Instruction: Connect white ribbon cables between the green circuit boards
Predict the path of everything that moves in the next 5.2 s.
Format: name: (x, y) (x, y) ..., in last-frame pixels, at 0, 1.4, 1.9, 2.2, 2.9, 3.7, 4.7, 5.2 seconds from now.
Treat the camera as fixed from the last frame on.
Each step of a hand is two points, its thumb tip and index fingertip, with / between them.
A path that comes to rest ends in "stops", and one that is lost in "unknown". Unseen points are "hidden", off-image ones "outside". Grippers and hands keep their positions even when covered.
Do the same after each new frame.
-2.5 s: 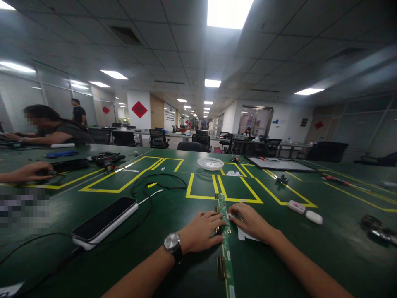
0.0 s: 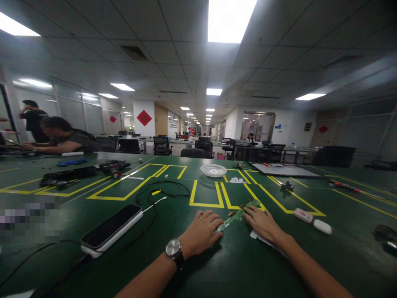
long green circuit board: (228, 222) (234, 251) (233, 250) (231, 252) (230, 248) (226, 227) (231, 243) (234, 248)
white ribbon cable with blue tip: (256, 236) (258, 247) (253, 248) (255, 246) (260, 241) (260, 241) (260, 241) (264, 241)
left hand: (223, 234)/(225, 225) (228, 244)/(234, 233) (228, 244)/(234, 234) (226, 241)/(233, 234) (221, 224)/(226, 219) (221, 230)/(222, 228) (219, 230)/(222, 222) (228, 242)/(232, 231)
right hand: (244, 213)/(242, 208) (243, 226)/(238, 220) (237, 228)/(232, 222) (236, 229)/(235, 231) (234, 226)/(222, 222) (245, 218)/(241, 209) (231, 225)/(223, 219) (252, 224)/(247, 222)

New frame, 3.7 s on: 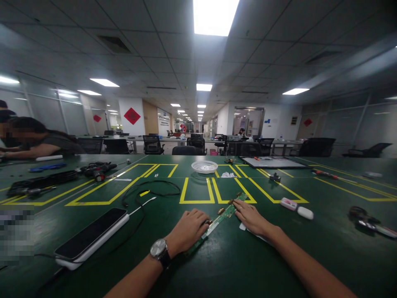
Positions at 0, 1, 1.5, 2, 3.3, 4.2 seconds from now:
long green circuit board: (216, 222) (221, 237) (224, 242) (225, 241) (216, 221) (220, 218)
white ribbon cable with blue tip: (247, 229) (247, 229) (251, 232) (237, 235) (247, 229) (247, 229)
left hand: (210, 225)/(212, 224) (209, 225)/(212, 217) (217, 236)/(222, 225) (217, 236)/(223, 228) (211, 220)/(215, 218) (214, 229)/(216, 224)
right hand: (235, 211)/(231, 202) (220, 219)/(213, 214) (241, 217)/(237, 215) (225, 218)/(224, 216) (231, 207)/(227, 204) (237, 205)/(231, 203)

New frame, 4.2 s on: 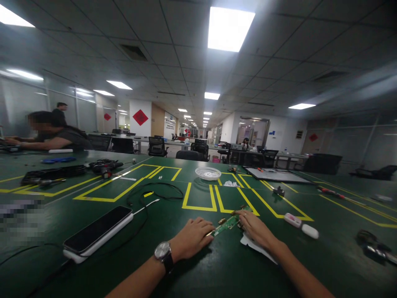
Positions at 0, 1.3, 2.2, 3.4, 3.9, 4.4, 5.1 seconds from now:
long green circuit board: (222, 228) (218, 253) (219, 253) (229, 215) (227, 214) (226, 215) (208, 254)
white ribbon cable with blue tip: (251, 243) (252, 247) (238, 249) (243, 229) stops
left hand: (215, 237)/(218, 233) (216, 250)/(223, 236) (218, 251)/(223, 237) (211, 224)/(214, 215) (206, 223)/(207, 216) (205, 222)/(206, 215) (211, 240)/(214, 221)
right hand: (239, 216)/(233, 213) (242, 227)/(239, 222) (227, 230)/(225, 227) (241, 221)/(237, 214) (245, 216)/(244, 216) unknown

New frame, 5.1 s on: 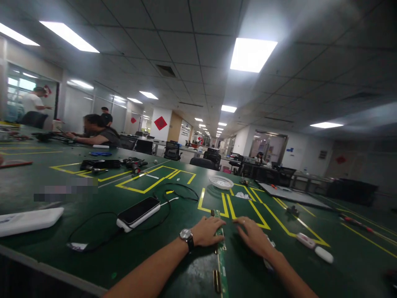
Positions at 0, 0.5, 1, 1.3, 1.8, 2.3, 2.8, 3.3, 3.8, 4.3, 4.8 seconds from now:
long green circuit board: (221, 251) (222, 260) (222, 262) (219, 263) (220, 262) (218, 263) (218, 254) (234, 221) (236, 221) (224, 231) (224, 261)
white ribbon cable with blue tip: (268, 263) (252, 251) (233, 251) (234, 252) (232, 252) (233, 251) (260, 244) (260, 244) (260, 244) (260, 244) (261, 248)
left hand: (225, 239)/(227, 224) (224, 247)/(223, 230) (224, 246)/(223, 229) (224, 247)/(226, 223) (224, 247)/(226, 226) (223, 249)/(227, 215) (225, 230)/(225, 206) (222, 225)/(226, 212) (222, 231)/(226, 220) (221, 224)/(223, 218) (226, 242)/(226, 224)
right hand: (239, 228)/(235, 225) (243, 233)/(241, 234) (227, 234)/(225, 233) (226, 234)/(225, 233) (227, 235)/(225, 234) (227, 236)/(226, 237) (228, 230)/(220, 228) (253, 224)/(252, 226) (252, 227)/(255, 223) (242, 228)/(242, 222) (250, 226)/(249, 225)

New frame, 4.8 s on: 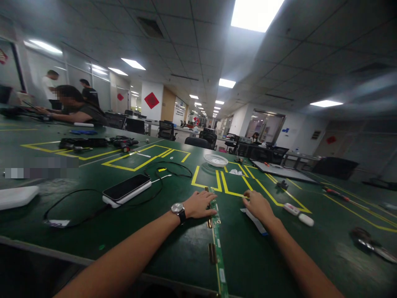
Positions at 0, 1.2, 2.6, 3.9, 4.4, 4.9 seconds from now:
long green circuit board: (216, 229) (216, 231) (215, 205) (228, 194) (207, 210) (212, 227)
white ribbon cable with blue tip: (252, 218) (231, 226) (251, 220) stops
left hand: (218, 213)/(219, 197) (218, 218)/(218, 199) (216, 198)/(217, 184) (217, 203)/(220, 191) (215, 200)/(217, 192) (217, 214)/(221, 200)
right hand: (242, 199)/(241, 197) (222, 210)/(221, 210) (233, 200)/(228, 198) (243, 197)/(246, 194) (230, 206)/(221, 200) (230, 206)/(221, 202)

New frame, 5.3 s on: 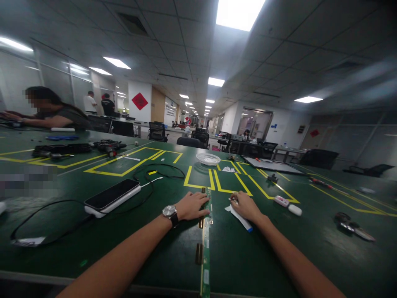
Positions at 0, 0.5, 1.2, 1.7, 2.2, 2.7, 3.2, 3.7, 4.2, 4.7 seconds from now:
long green circuit board: (207, 228) (208, 228) (204, 228) (205, 222) (215, 198) (219, 195) (220, 195) (207, 220) (207, 223) (207, 224)
white ribbon cable with blue tip: (237, 215) (227, 227) (226, 225) (240, 212) (240, 212) (240, 212) (240, 212) (240, 212) (243, 217) (224, 224)
left hand: (211, 212)/(212, 200) (211, 212)/(211, 200) (210, 211)/(213, 201) (210, 203)/(212, 191) (208, 197)/(208, 186) (208, 201)/(208, 190) (208, 199)/(208, 190) (212, 207)/(216, 195) (214, 214)/(218, 201) (213, 213)/(214, 202)
right hand: (232, 201)/(232, 200) (217, 210)/(216, 209) (215, 210)/(215, 211) (216, 203)/(209, 201) (230, 195)/(227, 196) (233, 196)/(239, 195) unknown

